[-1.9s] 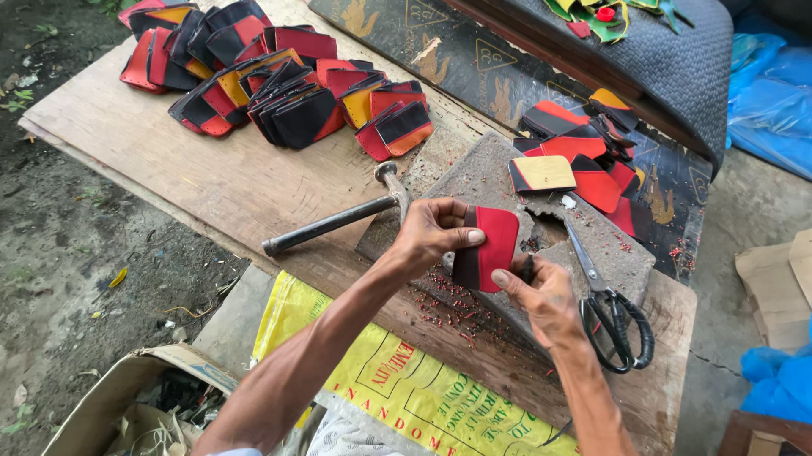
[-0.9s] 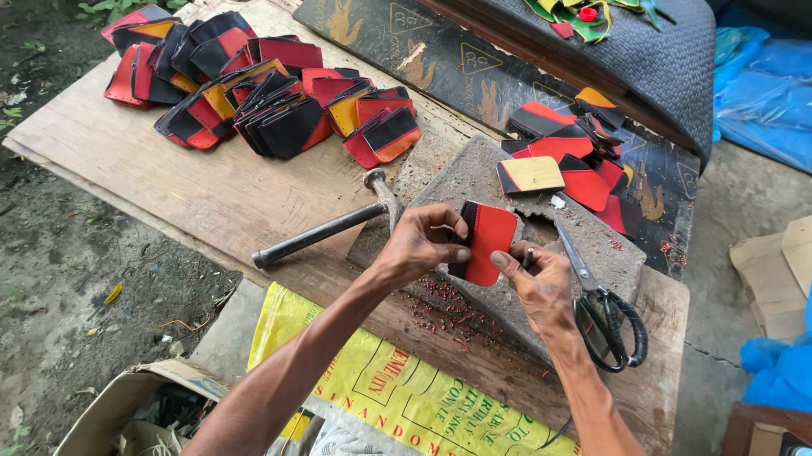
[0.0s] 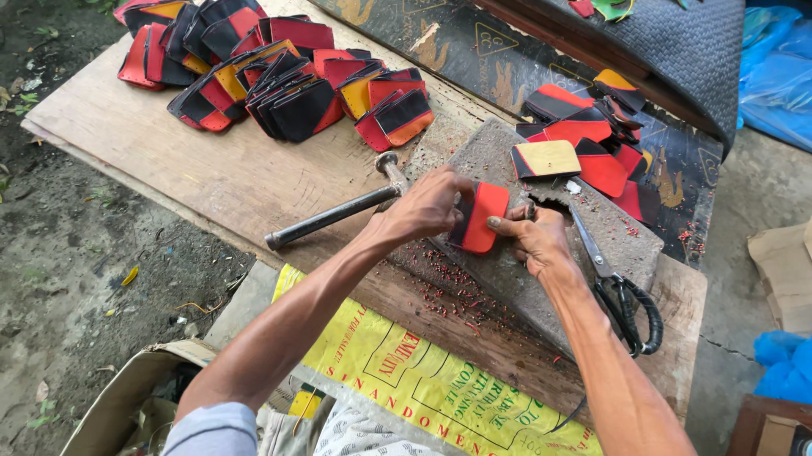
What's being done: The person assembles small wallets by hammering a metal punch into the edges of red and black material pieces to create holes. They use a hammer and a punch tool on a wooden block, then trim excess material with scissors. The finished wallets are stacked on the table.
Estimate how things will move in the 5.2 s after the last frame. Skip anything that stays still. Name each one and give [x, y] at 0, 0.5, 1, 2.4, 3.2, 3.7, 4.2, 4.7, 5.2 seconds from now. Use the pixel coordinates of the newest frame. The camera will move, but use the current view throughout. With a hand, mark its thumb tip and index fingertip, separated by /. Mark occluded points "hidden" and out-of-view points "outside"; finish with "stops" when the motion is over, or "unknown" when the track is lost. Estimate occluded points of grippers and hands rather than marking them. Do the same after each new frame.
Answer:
metal claw hammer: [348, 209] [348, 209] [348, 209] [348, 209] [348, 209] [352, 201] [363, 177] [436, 173] [445, 185]
slim metal hole punch: [529, 213] [562, 213] [616, 187] [482, 228] [476, 224] [474, 218] [462, 215] stops
left hand: [454, 217]/[468, 197] [451, 233]/[470, 215] [448, 234]/[469, 219] [453, 227]/[474, 222] [434, 192]/[456, 189] [362, 212]/[356, 194] [376, 188]/[362, 188] [455, 183]/[429, 185] [460, 197]/[440, 191]
right hand: [492, 221]/[511, 219] [543, 205]/[538, 211] [607, 179]/[606, 180] [471, 229]/[474, 225] [465, 220]/[467, 223] [462, 214]/[465, 221] [449, 218]/[456, 221] stops

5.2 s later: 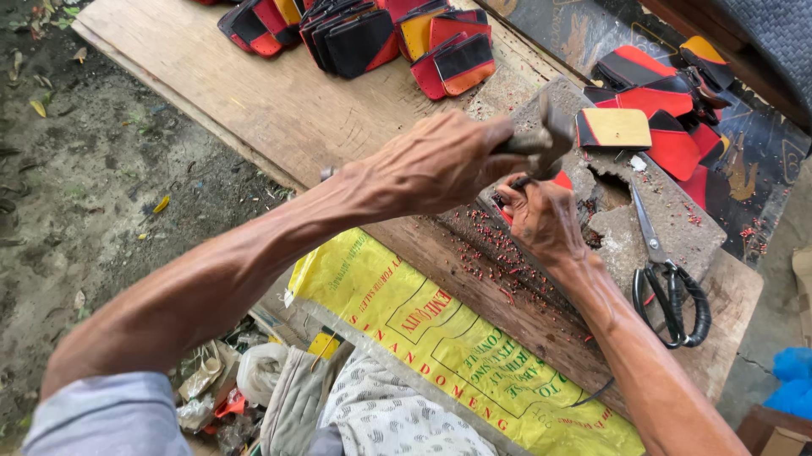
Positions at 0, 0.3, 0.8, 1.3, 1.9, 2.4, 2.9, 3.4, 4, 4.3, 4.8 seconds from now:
metal claw hammer: [514, 143] [583, 35] [498, 123] [506, 128] [604, 29] [506, 133] [611, 43] [537, 148] [624, 27] [539, 144] [564, 125]
slim metal hole punch: [515, 185] [514, 180] [529, 186] [527, 184] [528, 182] [537, 187] [529, 192] [535, 199] [541, 197] stops
left hand: [526, 159]/[502, 152] [551, 115]/[545, 102] [509, 148]/[471, 143] [520, 150]/[488, 143] [573, 92]/[577, 80] [517, 156]/[486, 151] [594, 87]/[592, 60] [535, 166]/[501, 164] [611, 109]/[597, 97] [530, 166]/[512, 169] [568, 147]/[539, 139]
right hand: [502, 186]/[507, 183] [502, 181]/[507, 187] [515, 184]/[516, 191] [513, 185]/[512, 192] [511, 184]/[517, 194] [521, 188]/[526, 191] [512, 193]/[514, 199] [524, 192]/[522, 202] [517, 198]/[518, 205] [530, 198]/[527, 203] [531, 203]/[527, 212]

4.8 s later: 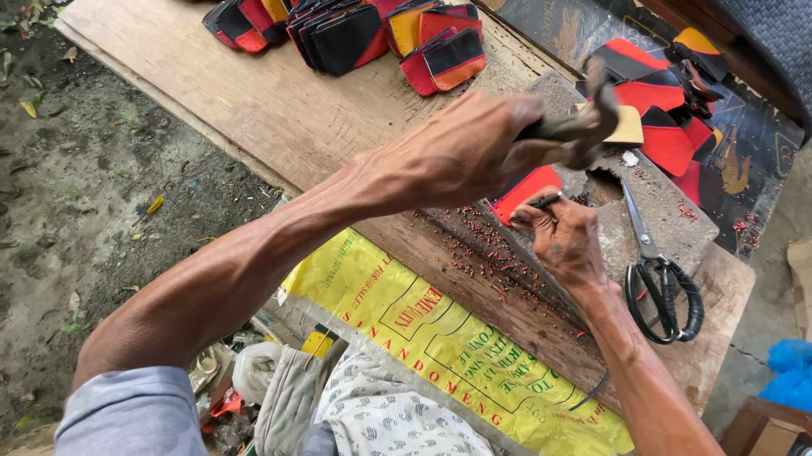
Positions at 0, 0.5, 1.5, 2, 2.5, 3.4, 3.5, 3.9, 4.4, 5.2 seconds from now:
red and black leather wallet: [524, 193] [515, 207] [519, 207] [509, 199] stops
metal claw hammer: [556, 129] [517, 166] [493, 137] [487, 116] [483, 121] [515, 144] [513, 117] [500, 116] [532, 150] [569, 76]
slim metal hole punch: [539, 203] [537, 209] [571, 207] [521, 185] [520, 181] [520, 183] [524, 174] [525, 181] [528, 186] [526, 190]
left hand: [563, 150]/[534, 142] [508, 186]/[495, 186] [482, 172]/[475, 155] [492, 153]/[467, 135] [494, 157]/[465, 138] [508, 153]/[481, 151] [507, 142]/[480, 142] [506, 137]/[475, 129] [518, 164]/[492, 157] [571, 101]/[529, 92]
right hand: [527, 205]/[524, 214] [538, 194]/[534, 199] [562, 195]/[554, 204] [508, 183]/[510, 190] [503, 178]/[506, 187] [504, 180]/[504, 182] [510, 176]/[511, 182] [511, 178]/[513, 187] [504, 188]/[506, 190] [511, 189]/[513, 197]

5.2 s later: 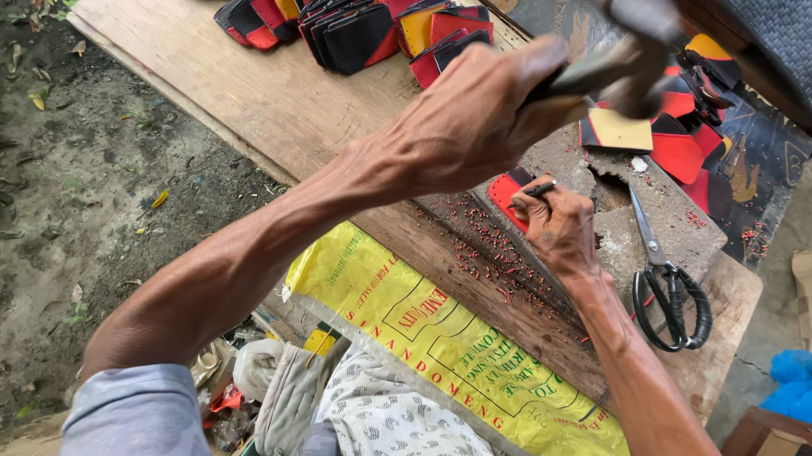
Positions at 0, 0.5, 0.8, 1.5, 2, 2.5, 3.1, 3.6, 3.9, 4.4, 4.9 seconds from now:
red and black leather wallet: [515, 198] [519, 201] [520, 199] [519, 214] [521, 217] [520, 204] [529, 225] [525, 216] [516, 200] stops
metal claw hammer: [587, 76] [538, 143] [525, 132] [604, 108] [634, 66] [527, 141] [582, 156] [568, 165] [508, 152] [498, 162] [498, 158]
slim metal hole punch: [535, 191] [544, 195] [547, 195] [536, 199] [541, 195] [553, 203] [549, 204] [547, 196] [543, 176] [536, 213] [538, 193]
left hand: [589, 102]/[545, 92] [523, 158]/[495, 160] [521, 152]/[504, 143] [585, 143]/[552, 126] [617, 129]/[593, 104] [526, 158]/[496, 153] [568, 181]/[540, 170] [545, 176]/[519, 174] [498, 167]/[471, 161] [480, 171]/[466, 165] [476, 160]/[467, 168]
right hand: [521, 189]/[522, 198] [531, 191]/[530, 196] [533, 192]/[533, 199] [528, 198]/[529, 205] [525, 199]/[530, 206] [539, 200]/[540, 206] [533, 204]/[536, 210] [534, 204]/[539, 203] [528, 180]/[529, 186] [529, 207]/[525, 215] [530, 185]/[528, 193]

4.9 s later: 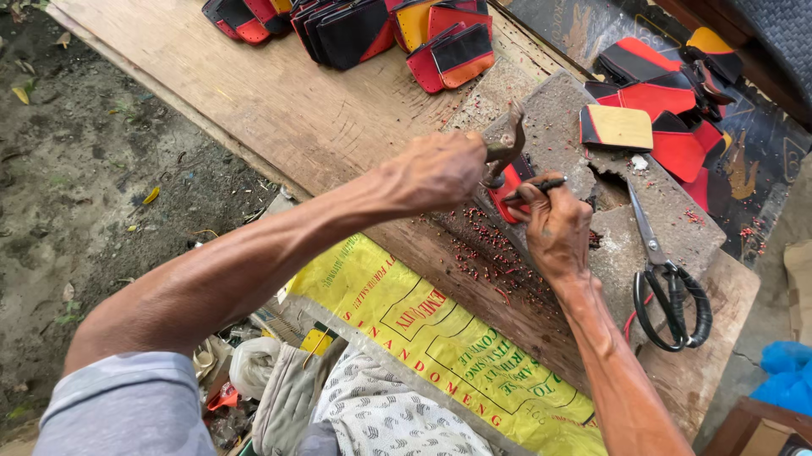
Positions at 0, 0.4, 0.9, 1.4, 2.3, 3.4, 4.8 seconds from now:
red and black leather wallet: [514, 190] [512, 184] [509, 203] [510, 191] [512, 199] [515, 215] [526, 180]
metal claw hammer: [495, 153] [494, 136] [636, 30] [517, 137] [540, 152] [558, 165] [479, 162]
left hand: [473, 156]/[463, 165] [471, 161]/[448, 160] [629, 68]/[616, 52] [506, 154]/[476, 151] [508, 159]/[502, 159] [543, 171]/[530, 176] [475, 171]/[462, 165]
right hand: [528, 181]/[525, 188] [525, 176]/[521, 184] [518, 182]/[520, 193] [530, 177]/[530, 184] [528, 184]/[529, 179] [527, 199]/[528, 197] [533, 194]/[533, 200]

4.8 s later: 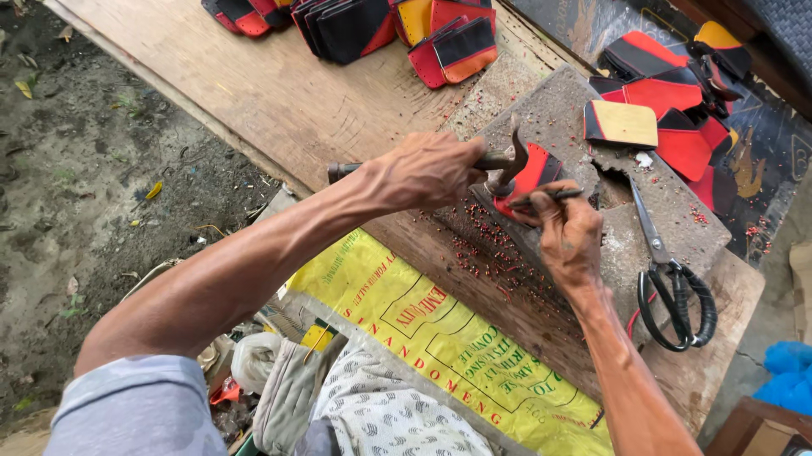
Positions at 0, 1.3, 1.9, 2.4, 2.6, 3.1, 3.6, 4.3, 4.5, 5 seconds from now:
red and black leather wallet: [529, 181] [529, 181] [524, 196] [525, 194] [518, 211] [525, 192] [525, 194] [521, 216] [522, 207] [532, 192]
metal claw hammer: [482, 162] [495, 118] [558, 142] [557, 143] [646, 47] [528, 150] [552, 140] [651, 56] [546, 163] [531, 143]
slim metal hole punch: [548, 196] [539, 194] [531, 190] [531, 189] [536, 189] [549, 188] [541, 192] [542, 197] [542, 198] [550, 195]
left hand: [478, 172]/[464, 165] [499, 137]/[468, 132] [555, 159]/[514, 158] [565, 150]/[533, 141] [621, 108]/[617, 77] [519, 170]/[486, 167] [555, 164]/[510, 152] [624, 121]/[614, 77] [528, 169]/[501, 171] [530, 165]/[486, 163]
right hand: [537, 195]/[537, 201] [525, 193]/[525, 196] [519, 189]/[521, 194] [518, 187]/[521, 194] [517, 185]/[525, 196] [530, 185]/[530, 184] [526, 191]/[523, 199] [529, 194]/[531, 201] [533, 193]/[533, 195] [536, 194]/[536, 201]

